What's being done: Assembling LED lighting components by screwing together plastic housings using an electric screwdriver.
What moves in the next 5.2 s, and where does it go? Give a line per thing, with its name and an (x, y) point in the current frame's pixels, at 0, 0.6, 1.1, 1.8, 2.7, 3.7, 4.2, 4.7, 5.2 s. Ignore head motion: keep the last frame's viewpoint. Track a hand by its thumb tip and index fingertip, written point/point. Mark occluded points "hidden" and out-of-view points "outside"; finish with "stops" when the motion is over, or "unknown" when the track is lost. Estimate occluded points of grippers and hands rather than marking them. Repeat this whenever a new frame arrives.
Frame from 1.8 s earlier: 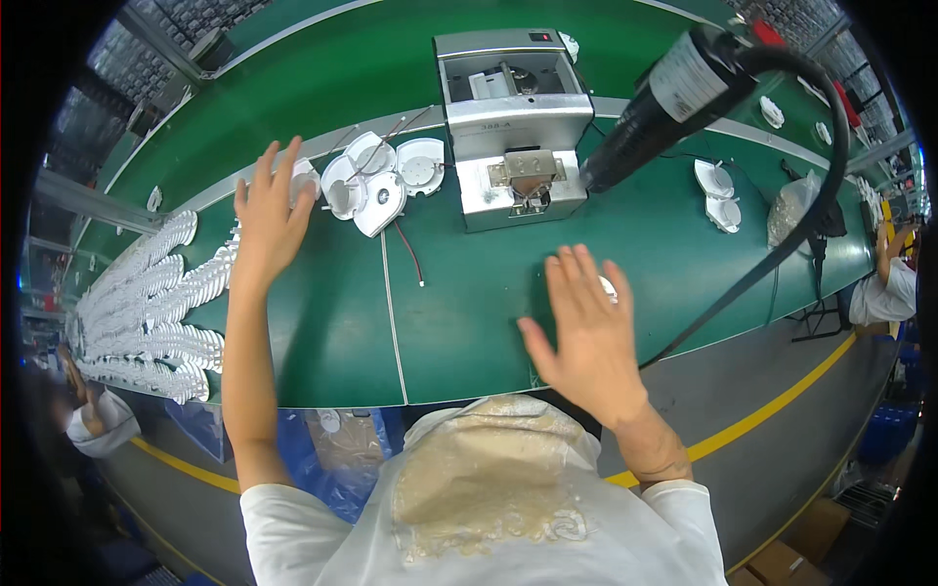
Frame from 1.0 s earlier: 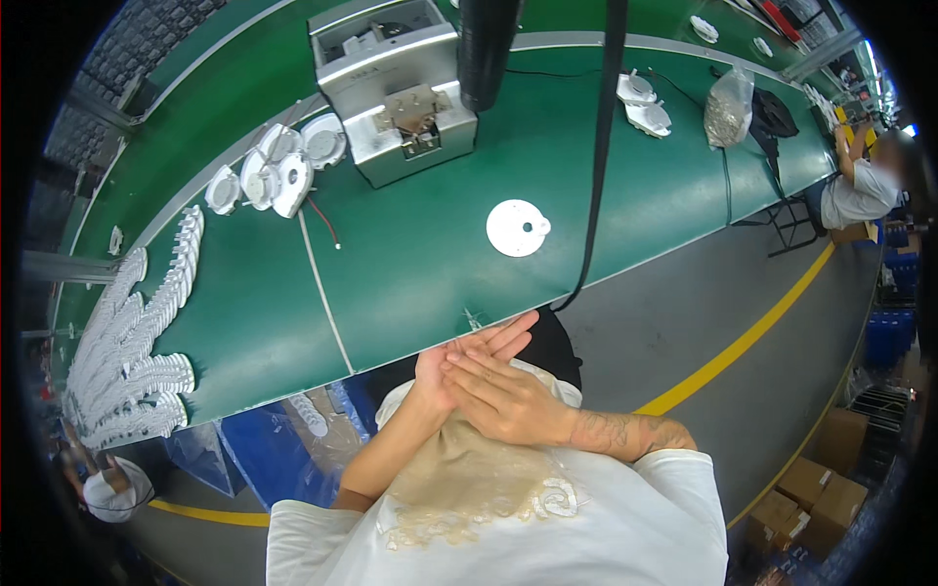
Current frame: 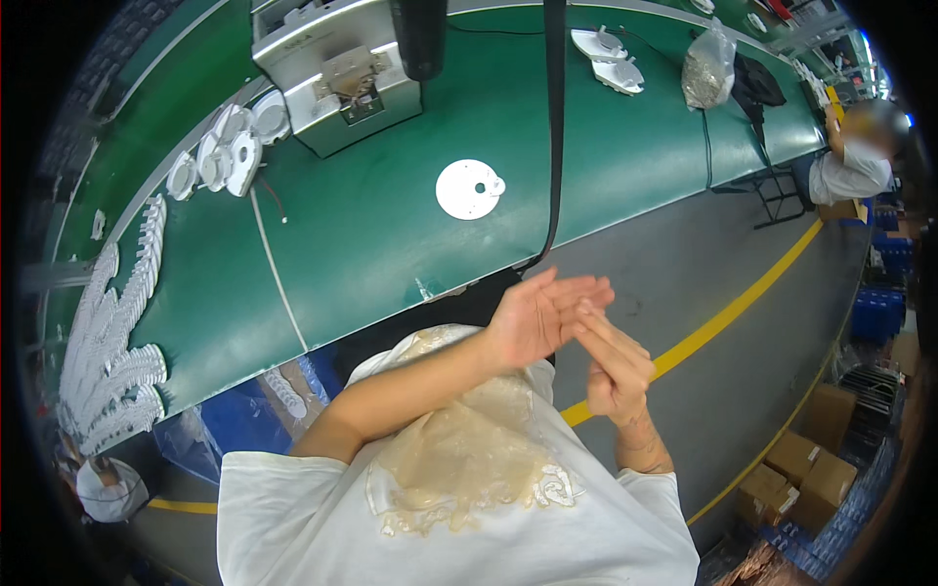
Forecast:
white plastic housing with red wire: (98, 224) (98, 224) (98, 224) (125, 147) (250, 200) stops
right hand: (596, 355)/(581, 327) (458, 380)/(425, 364) (390, 329)/(367, 321) (648, 379)/(638, 376) (488, 130)/(480, 110) outside (236, 379)/(205, 337) (185, 405)/(149, 381) (171, 403)/(158, 384)

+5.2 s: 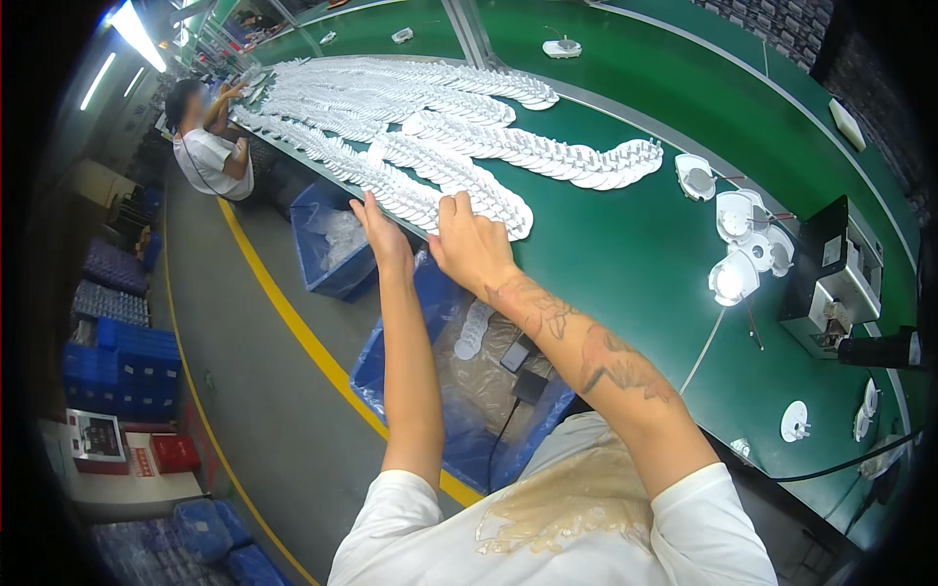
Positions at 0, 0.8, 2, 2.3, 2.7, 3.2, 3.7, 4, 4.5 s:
short row of nested white discs: (413, 202) (450, 217) (514, 262) (572, 283) (655, 331) (699, 347) (746, 387) (747, 394) (777, 414)
left hand: (365, 194)/(357, 197) (365, 155)/(325, 167) (369, 171)/(312, 167) (434, 189)/(393, 156) (658, 378)/(694, 324) (680, 391)/(723, 356) (749, 424)/(780, 390) (752, 428)/(791, 391) (733, 423)/(779, 386)
right hand: (436, 238)/(447, 213) (489, 270)/(505, 253) (572, 305)/(583, 296) (623, 333)/(633, 315) (690, 381)/(696, 365) (809, 461)/(831, 433) (766, 442)/(796, 390) (764, 440)/(804, 378) (793, 464)/(812, 416)

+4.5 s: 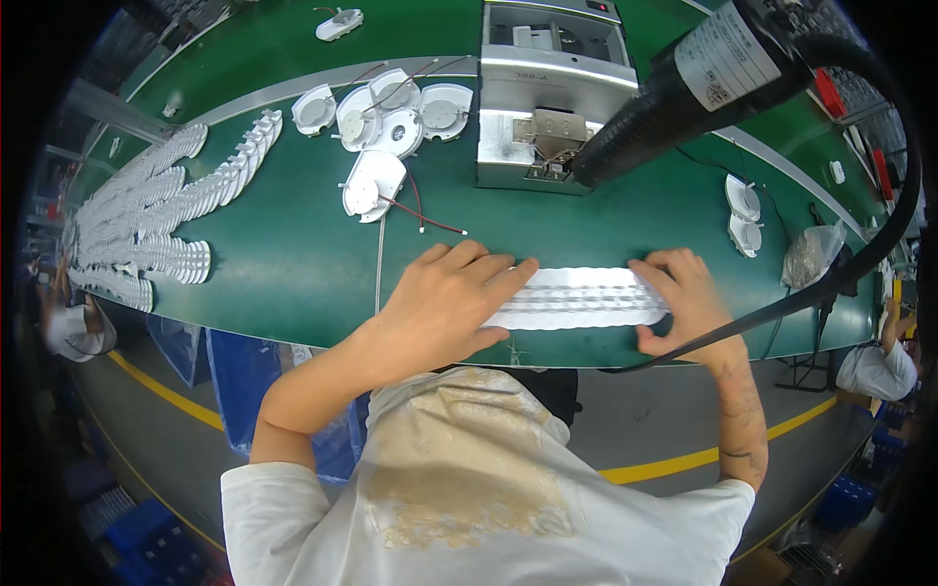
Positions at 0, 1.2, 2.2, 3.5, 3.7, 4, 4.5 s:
short row of nested white discs: (545, 299) (619, 331) (619, 331) (662, 302) (660, 297) (668, 296) (672, 246)
long row of nested white discs: (166, 256) (166, 256) (204, 268) (355, 298) (367, 302) stops
left hand: (493, 334)/(532, 262) (125, 255)/(128, 249) (142, 258)/(140, 237) (474, 341)/(510, 283) (550, 335)/(582, 267) (587, 321)/(616, 260) (605, 261)/(628, 202)
right hand: (651, 330)/(641, 264) (230, 296)/(216, 254) (289, 268)/(277, 246) (732, 347)/(754, 297) (743, 333)/(756, 273) (737, 319)/(741, 270) (749, 290)/(749, 246)

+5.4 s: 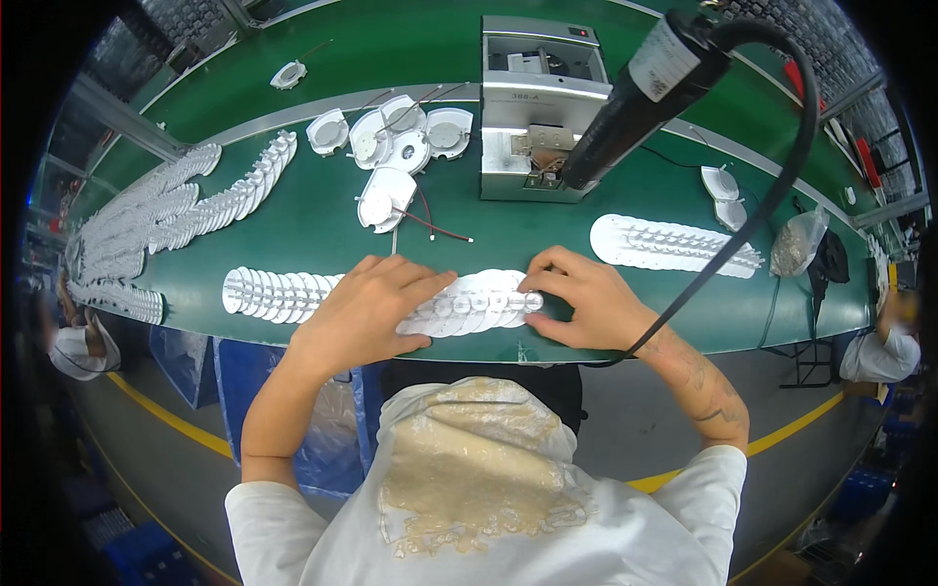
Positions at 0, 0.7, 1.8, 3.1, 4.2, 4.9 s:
white plastic housing with red wire: (385, 198) (385, 198) (385, 198) (389, 202) (261, 410) (319, 399)
long row of nested white discs: (384, 300) (447, 306) (554, 301) stops
white plastic housing with red wire: (374, 47) (374, 47) (374, 47) (651, 115) hidden (676, 134)
left hand: (418, 341)/(452, 278) (411, 334)/(438, 271) (365, 173)/(372, 131) (399, 226)/(376, 172) (272, 402)/(278, 385) (277, 384)/(271, 382)
right hand: (537, 317)/(533, 294) (627, 315)/(620, 293) (757, 195)/(755, 161) (678, 146)/(682, 99) unknown

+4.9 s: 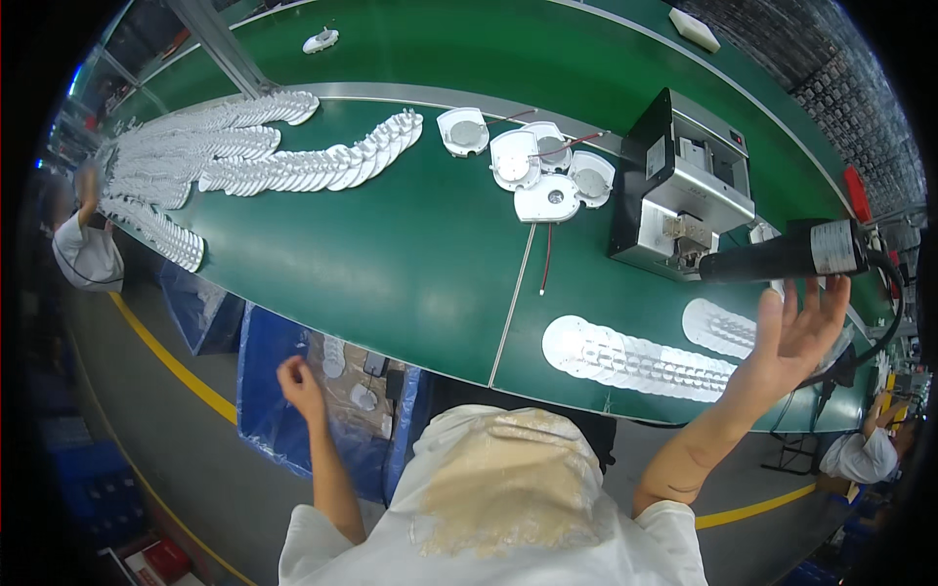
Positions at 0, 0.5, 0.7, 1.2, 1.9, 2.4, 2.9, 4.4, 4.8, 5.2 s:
black electric screwdriver: (791, 253) (789, 281) (793, 329) (734, 314) (812, 325) (803, 341) (795, 340) (805, 273) (795, 224) (779, 223)
white plastic housing with red wire: (319, 40) (319, 40) (319, 40) outside (466, 315) (481, 348) (528, 361) (542, 365) (544, 368) (554, 374)
left hand: (305, 363)/(298, 360) (422, 80)/(426, 65) (396, 45)/(383, 28) (358, 43)/(365, 25) (461, 330)/(495, 288) (481, 361)/(503, 335) (528, 368)/(556, 363) (560, 372)/(579, 355) (550, 378)/(570, 365) (559, 379)/(580, 366)
right hand: (765, 288)/(836, 272) (757, 273)/(786, 244) (772, 316)/(803, 290) (775, 354)/(801, 326) (802, 330)/(809, 273) (798, 357)/(809, 292) (792, 366)/(813, 291) (816, 292)/(830, 211) (810, 211)/(802, 158) (786, 219)/(783, 171)

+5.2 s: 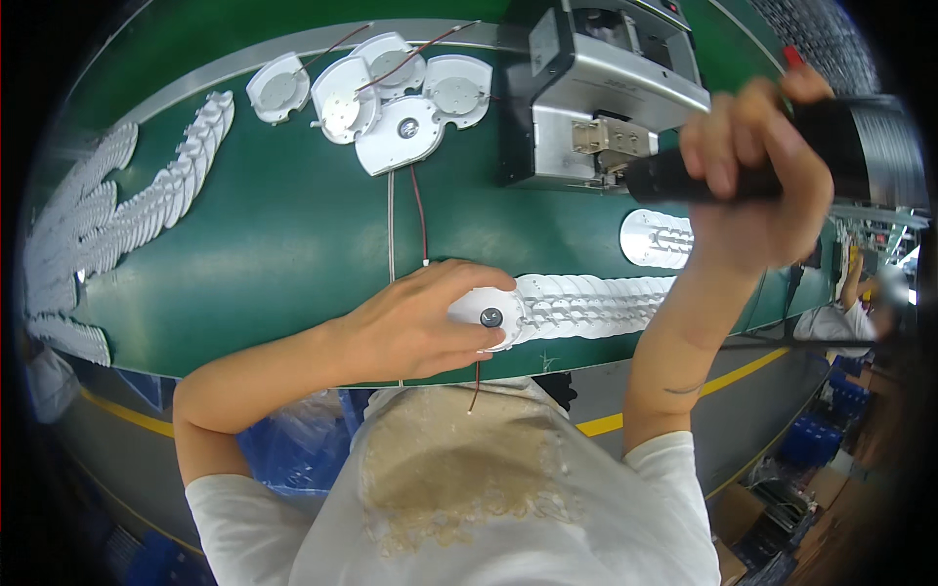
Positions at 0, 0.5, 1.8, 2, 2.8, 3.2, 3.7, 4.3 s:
black electric screwdriver: (784, 158) (712, 358) (672, 370) (674, 374) (819, 166) (775, 96) (811, 163) (797, 201)
right hand: (789, 147)/(780, 69) (673, 398)/(750, 302) (590, 380)/(657, 299) (561, 379)/(622, 305) (813, 141)/(823, 68) (746, 79)/(745, 26) (800, 136)/(810, 68) (788, 171)/(802, 92)

